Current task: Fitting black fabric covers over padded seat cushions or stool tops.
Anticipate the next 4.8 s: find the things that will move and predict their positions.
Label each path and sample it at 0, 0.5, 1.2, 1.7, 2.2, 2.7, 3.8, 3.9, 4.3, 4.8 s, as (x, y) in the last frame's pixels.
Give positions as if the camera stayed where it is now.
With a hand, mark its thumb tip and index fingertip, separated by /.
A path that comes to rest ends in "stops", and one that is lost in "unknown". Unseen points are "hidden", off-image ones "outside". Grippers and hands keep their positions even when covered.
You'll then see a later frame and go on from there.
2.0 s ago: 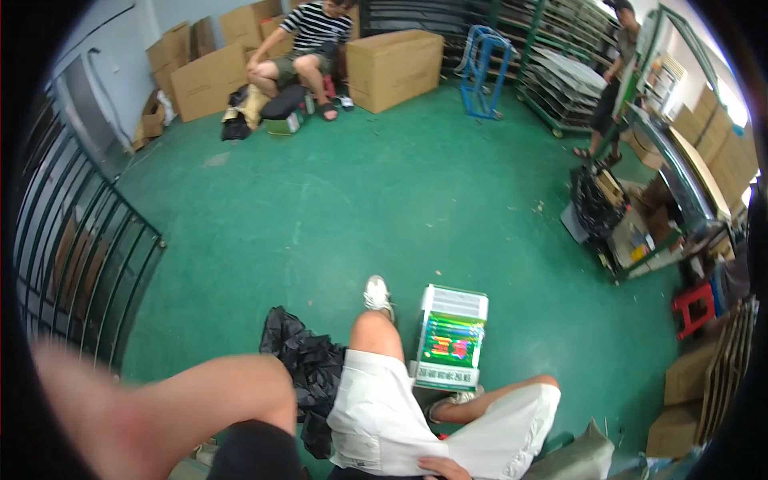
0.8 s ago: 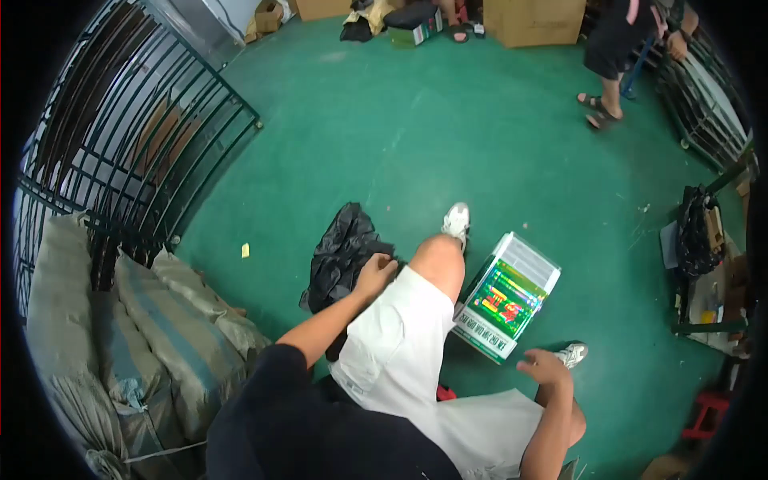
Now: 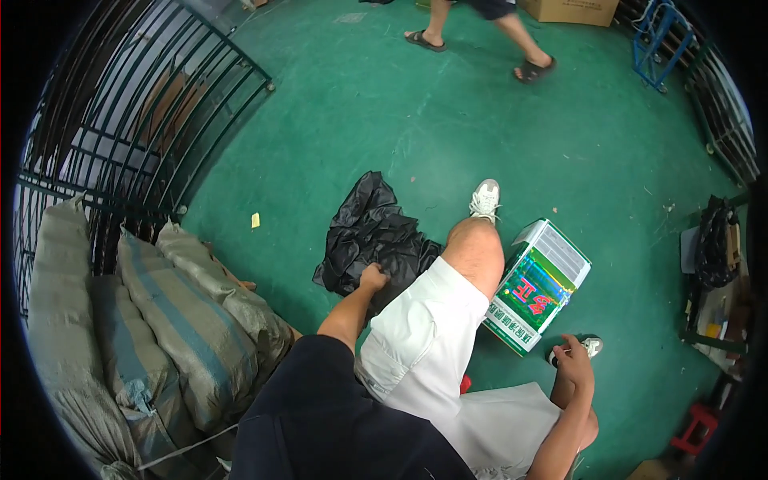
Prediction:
black fabric cover: (374, 262) (366, 249) (629, 162) (604, 236) (602, 253) (606, 300) (567, 301) (570, 296) (600, 298) (617, 296)
left hand: (390, 278)/(380, 267) (379, 254)/(377, 255) (597, 108)/(611, 106) (607, 200)/(615, 211) (599, 204)/(604, 214) (561, 301)/(567, 265) (599, 239)/(614, 257) (599, 235)/(613, 252) (606, 253)/(610, 251) (605, 206)/(624, 233)
right hand: (557, 349)/(564, 337) (556, 342)/(565, 328) (571, 330)/(580, 317) (599, 298)/(615, 275) (595, 296)/(601, 282) (648, 311)/(654, 307) (599, 296)/(593, 283) (599, 295)/(590, 284) (637, 308)/(631, 302) (653, 333)/(646, 305)

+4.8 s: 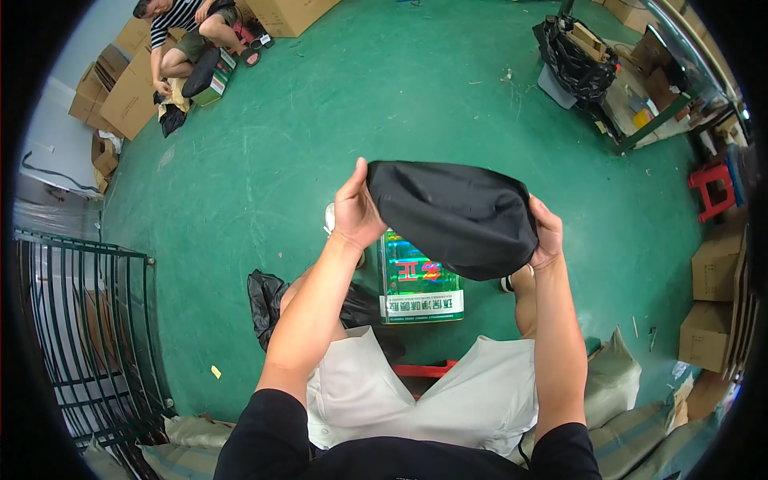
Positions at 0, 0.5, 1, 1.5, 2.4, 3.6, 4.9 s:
black fabric cover: (454, 216) (432, 212) (441, 222) (413, 225) (420, 232) (422, 259) (420, 252)
left hand: (364, 163)/(399, 165) (354, 180)/(369, 163) (403, 199)/(401, 191) (388, 225)/(387, 230) (384, 242)/(384, 246) (397, 304)/(390, 312) (365, 211)/(371, 213)
right hand: (537, 203)/(507, 187) (521, 225)/(490, 198) (476, 203)/(468, 193) (453, 238)/(457, 230) (463, 268)/(465, 255) (467, 292)/(467, 301) (460, 204)/(462, 206)

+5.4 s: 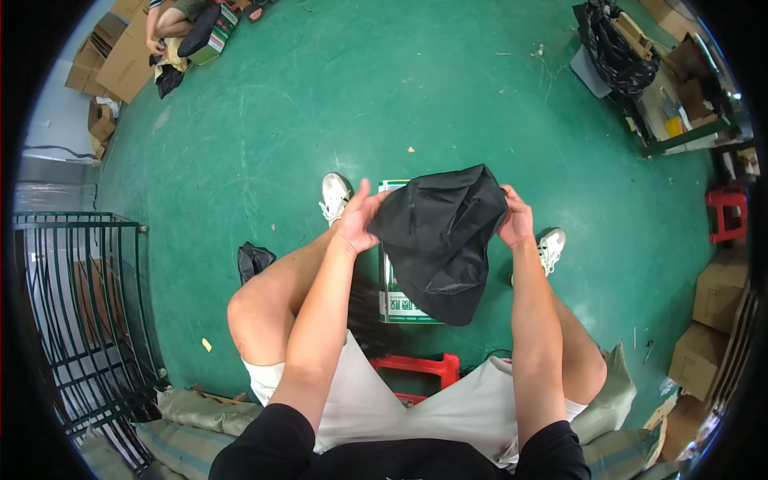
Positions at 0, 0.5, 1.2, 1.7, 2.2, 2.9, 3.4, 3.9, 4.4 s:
black fabric cover: (440, 240) (434, 233) (420, 230) (427, 234) (433, 229) (429, 241) (422, 253) (422, 256) (426, 249)
left hand: (364, 189)/(393, 193) (372, 175)/(394, 176) (367, 194)/(378, 198) (380, 229)/(387, 230) (355, 225)/(366, 219) (392, 265)/(376, 267) (367, 286)/(366, 289) (396, 225)/(382, 219) (353, 225)/(385, 193)
right hand: (502, 196)/(498, 189) (489, 183)/(484, 179) (479, 186)/(475, 189) (483, 210)/(479, 217) (506, 219)/(505, 216) (457, 300)/(460, 311) (460, 297)/(464, 306) (477, 267)/(488, 263) (513, 241)/(498, 228)

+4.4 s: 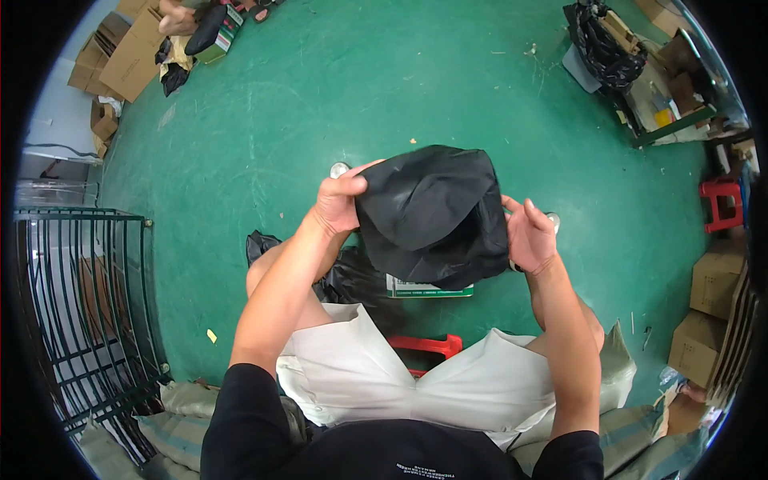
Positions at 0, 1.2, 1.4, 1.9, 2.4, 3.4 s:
black fabric cover: (433, 216) (463, 162) (436, 171) (428, 199) (431, 209) (431, 224)
left hand: (370, 193)/(396, 167) (387, 140)/(401, 110) (374, 163)/(393, 132) (385, 165)/(388, 158) (384, 175)/(375, 177) (385, 250)/(383, 263)
right hand: (510, 210)/(495, 200) (564, 161)/(541, 144) (520, 170)/(502, 156) (478, 164)/(480, 166) (485, 194)/(477, 197) (482, 238)/(483, 253)

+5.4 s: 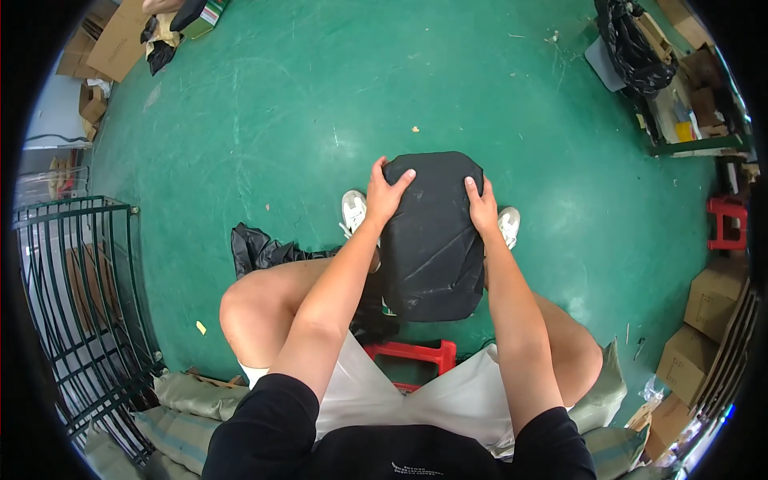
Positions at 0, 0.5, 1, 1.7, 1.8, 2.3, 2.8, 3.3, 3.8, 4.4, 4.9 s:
black fabric cover: (432, 236) (426, 262) (426, 278) (419, 249) stops
black fabric cover: hidden hidden hidden hidden hidden hidden (306, 307) (289, 332) (169, 320) (543, 211) (528, 220)
left hand: (409, 173)/(382, 160) (420, 247)/(378, 228) (405, 284)/(390, 277) (396, 212)/(378, 200) (352, 171)/(343, 164) (332, 294)/(304, 293) (319, 310)/(318, 316) (298, 334)/(301, 344) (181, 295)/(192, 318) (529, 286)/(505, 270) (469, 172)/(461, 161)
right hand: (467, 178)/(483, 174) (470, 209)/(487, 204) (469, 269)/(475, 271) (487, 238)/(499, 227) (491, 243)/(513, 214) (496, 268)/(507, 235) (503, 269)/(513, 235) (505, 266)/(513, 231) (498, 257)/(501, 225) (574, 194)/(571, 170) (591, 188)/(574, 168)

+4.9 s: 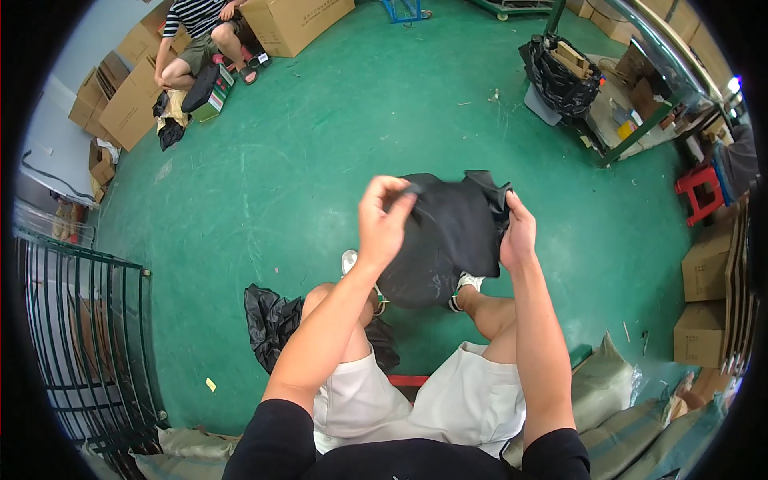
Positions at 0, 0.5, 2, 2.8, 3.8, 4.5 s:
black fabric cover: (462, 223) (416, 211) (409, 226) (413, 230) (461, 256) (428, 238)
left hand: (411, 196)/(405, 190) (340, 173)/(338, 175) (384, 215)/(402, 203) (368, 200)/(399, 191) (423, 249)/(416, 259) (340, 220)/(379, 182)
right hand: (509, 193)/(495, 185) (516, 191)/(507, 194) (444, 230)/(441, 211) (455, 215)/(452, 191) (492, 212)/(481, 215) (539, 256)/(495, 205)

